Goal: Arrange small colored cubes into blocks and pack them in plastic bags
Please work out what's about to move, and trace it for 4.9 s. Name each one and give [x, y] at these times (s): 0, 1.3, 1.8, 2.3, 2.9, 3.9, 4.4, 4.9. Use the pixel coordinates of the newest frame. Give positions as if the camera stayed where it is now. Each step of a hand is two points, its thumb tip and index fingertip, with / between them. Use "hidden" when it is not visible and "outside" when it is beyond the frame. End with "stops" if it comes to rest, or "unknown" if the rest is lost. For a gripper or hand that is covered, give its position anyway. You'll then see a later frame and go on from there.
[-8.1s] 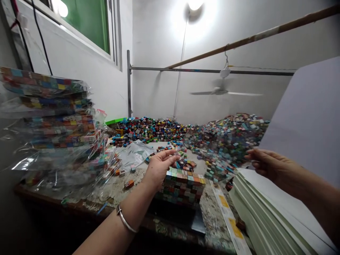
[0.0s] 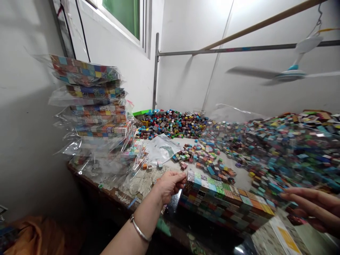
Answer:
clear plastic bag: [239, 159] hidden [235, 160] [237, 160] [235, 167] [234, 173] stops

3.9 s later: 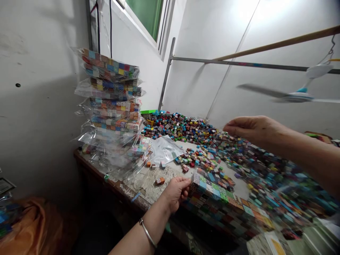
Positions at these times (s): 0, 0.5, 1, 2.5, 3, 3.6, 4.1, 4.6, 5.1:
clear plastic bag: [242, 181] [240, 179] [239, 180] [249, 173] [252, 184] [238, 177] [224, 171] [214, 160] [216, 163]
left hand: [194, 180]/[189, 185] [193, 175]/[188, 182] [194, 176]/[190, 183] [194, 182]/[189, 188] [191, 189]/[185, 193] [187, 189]/[185, 192] [194, 188]/[182, 192] [192, 185]/[179, 189] [194, 186]/[181, 189]

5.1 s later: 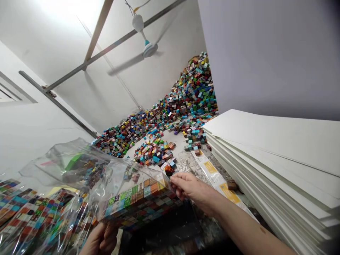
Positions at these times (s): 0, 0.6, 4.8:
clear plastic bag: [101, 181] [101, 180] [122, 174]
left hand: [110, 218]/[106, 233] [109, 219]/[106, 232] [107, 214]/[110, 218]

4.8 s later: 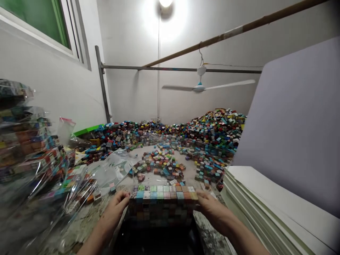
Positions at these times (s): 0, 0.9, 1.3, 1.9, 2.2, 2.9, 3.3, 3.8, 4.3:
clear plastic bag: [167, 170] [169, 171] [170, 172] [167, 167] [168, 166] [165, 167] [165, 164] stops
block of colored cubes: [164, 204] [164, 204] [164, 203] [162, 203] [162, 203] [166, 205] [172, 206] [165, 206] [164, 206]
left hand: [134, 196]/[131, 202] [130, 192]/[136, 194] [140, 212]/[137, 181] [143, 210]/[142, 188] [143, 210]/[142, 190] [155, 224]/[160, 215] [162, 210]/[164, 200] [139, 204]/[129, 186] [142, 209]/[140, 197]

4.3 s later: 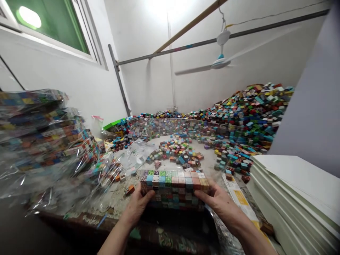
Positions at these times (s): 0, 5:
clear plastic bag: [173, 152] [145, 160]
left hand: [154, 189]/[154, 180] [136, 181]/[140, 188]

